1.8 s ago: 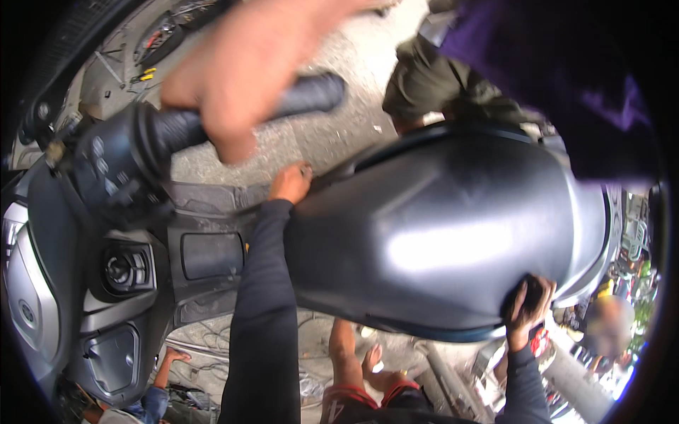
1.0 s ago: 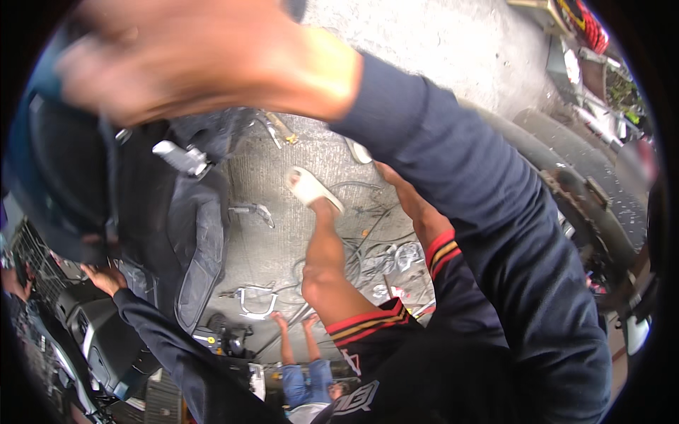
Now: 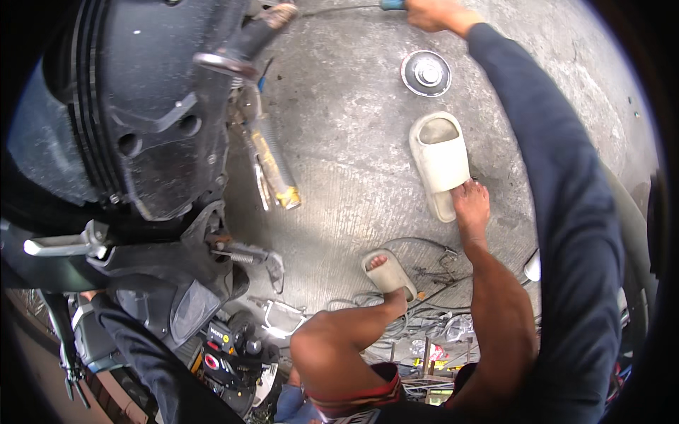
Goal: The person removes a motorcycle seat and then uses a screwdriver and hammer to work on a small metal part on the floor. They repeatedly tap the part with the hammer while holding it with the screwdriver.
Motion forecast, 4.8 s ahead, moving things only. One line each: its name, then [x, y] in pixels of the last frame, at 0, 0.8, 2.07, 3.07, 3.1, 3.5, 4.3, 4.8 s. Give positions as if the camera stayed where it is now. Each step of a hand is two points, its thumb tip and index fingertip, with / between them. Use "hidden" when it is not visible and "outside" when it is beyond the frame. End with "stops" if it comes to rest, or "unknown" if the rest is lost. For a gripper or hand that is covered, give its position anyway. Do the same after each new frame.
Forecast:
long screwdriver with teal handle: [377, 6] [358, 74] [268, 24] [303, 50] [302, 49] [288, 31] [309, 49] [290, 41]
left hand: [66, 258]/[71, 242] [111, 318]/[111, 300] [54, 273]/[59, 259] [65, 262]/[68, 245] [64, 263]/[66, 246] [67, 263]/[62, 257] [65, 247]/[73, 231] [66, 250]/[71, 238]
right hand: [416, 2]/outside [398, 116]/[404, 113] [299, 18]/[300, 9] [323, 51]/[330, 50] [320, 51]/[329, 50] [299, 25]/[303, 24] [325, 52]/[339, 50] [307, 61]/[324, 45]

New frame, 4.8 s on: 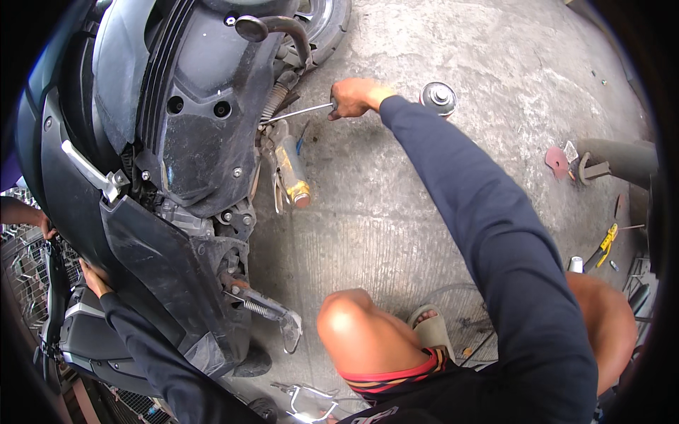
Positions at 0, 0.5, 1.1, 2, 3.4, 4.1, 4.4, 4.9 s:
long screwdriver with teal handle: [316, 107] [308, 78] [316, 83] hidden [324, 203] stops
locking pliers with yellow-marked handle: [287, 164] [287, 164] [287, 164] [287, 164] [287, 164] [304, 161] [298, 163] [307, 158]
left hand: [79, 258]/[88, 252] [88, 269]/[99, 269] [92, 263]/[97, 258] [77, 258]/[74, 256] [83, 251]/[81, 242] [79, 235]/[80, 251] [84, 239]/[81, 261] [85, 246]/[82, 264]
right hand: [331, 118]/[345, 106] [326, 68]/[332, 69] [341, 71]/[346, 74] [547, 127]/[544, 115] [344, 118]/[348, 110] [289, 162]/[297, 167] [282, 166]/[279, 170] [293, 175]/[302, 167]

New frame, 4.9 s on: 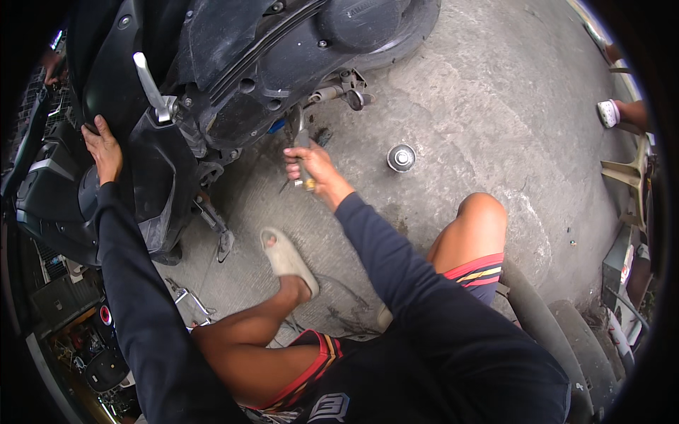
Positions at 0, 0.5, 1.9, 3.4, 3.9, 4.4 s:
locking pliers with yellow-marked handle: [301, 151] [307, 144] [312, 133] [299, 155] [298, 157] [313, 152]
left hand: [99, 118]/[83, 127] [113, 118]/[83, 124] [311, 133]/[326, 132] [307, 144]/[305, 154] [302, 151]/[297, 159] [315, 143]/[321, 151]
right hand: [286, 150]/[295, 146] [297, 155]/[301, 146] [313, 148]/[315, 149] [292, 153]/[284, 156] [291, 153]/[282, 154] [304, 161]/[300, 167]

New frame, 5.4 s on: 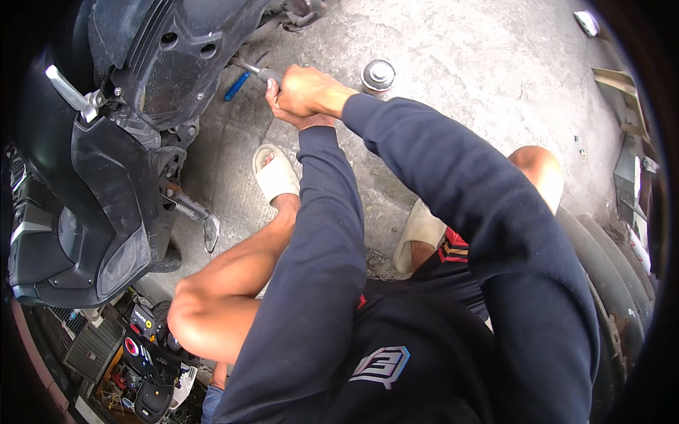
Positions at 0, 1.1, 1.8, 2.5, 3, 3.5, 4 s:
locking pliers with yellow-marked handle: [272, 79] [274, 86] [272, 99] [271, 84] [270, 95] [264, 109] [267, 106]
left hand: [279, 72]/[296, 71] [269, 84]/[287, 80] [261, 78]/[282, 79] [262, 65]/[278, 66] [266, 73]/[276, 79] [273, 89]/[270, 100] [274, 84]/[277, 96]
right hand: [284, 94]/[297, 92] [275, 111]/[280, 108] [263, 114]/[266, 116] [273, 97]/[277, 97] [265, 111]/[265, 116] [254, 118]/[256, 124] [256, 112]/[259, 121]

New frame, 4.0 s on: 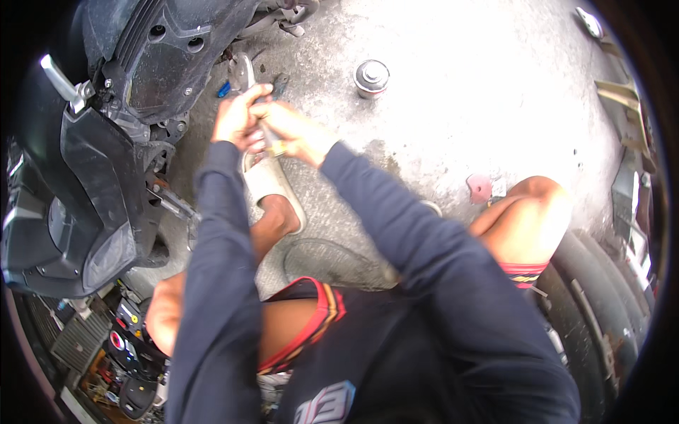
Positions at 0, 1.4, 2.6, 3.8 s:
locking pliers with yellow-marked handle: [256, 104] [252, 111] [271, 93] [253, 78]
left hand: [264, 82]/[268, 95] [261, 98]/[256, 112] [265, 73]/[273, 78] [263, 70]/[280, 69]
right hand: [243, 109]/[245, 119] [242, 121]/[243, 126] [266, 110]/[270, 122] [267, 88]/[280, 87]

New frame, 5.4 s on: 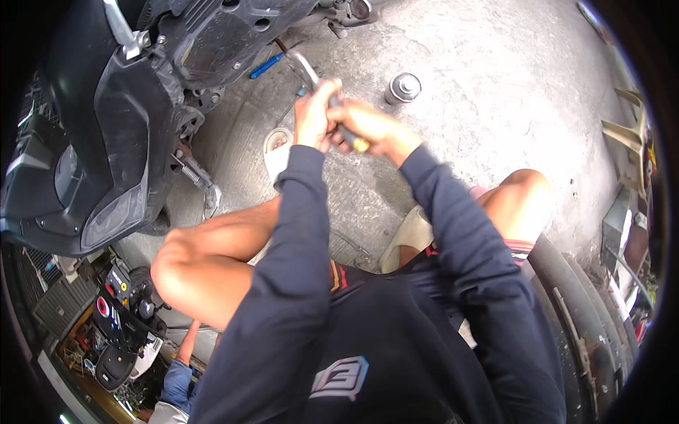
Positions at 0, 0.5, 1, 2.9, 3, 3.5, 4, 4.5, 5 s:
locking pliers with yellow-marked handle: [327, 99] [326, 85] [353, 169] hidden [372, 236] stops
metal motorcycle center stand: [345, 16] [345, 16] [345, 16] [275, 83] [282, 94] [308, 209] [264, 220] [297, 205] [299, 210]
left hand: [330, 81]/[332, 91] [321, 78]/[330, 83] [364, 152]/[365, 166] [301, 228]/[291, 208] [297, 227]/[288, 205] [296, 207]/[280, 180] [276, 236]/[268, 233] [290, 228]/[284, 221] [288, 219]/[284, 215]
right hand: [316, 114]/[319, 117] [330, 113]/[342, 110] [351, 192]/[354, 192] [300, 103]/[307, 88] [307, 125]/[314, 112] [336, 229]/[360, 223] [318, 210]/[328, 175] [318, 200]/[335, 193] [318, 200]/[317, 200]

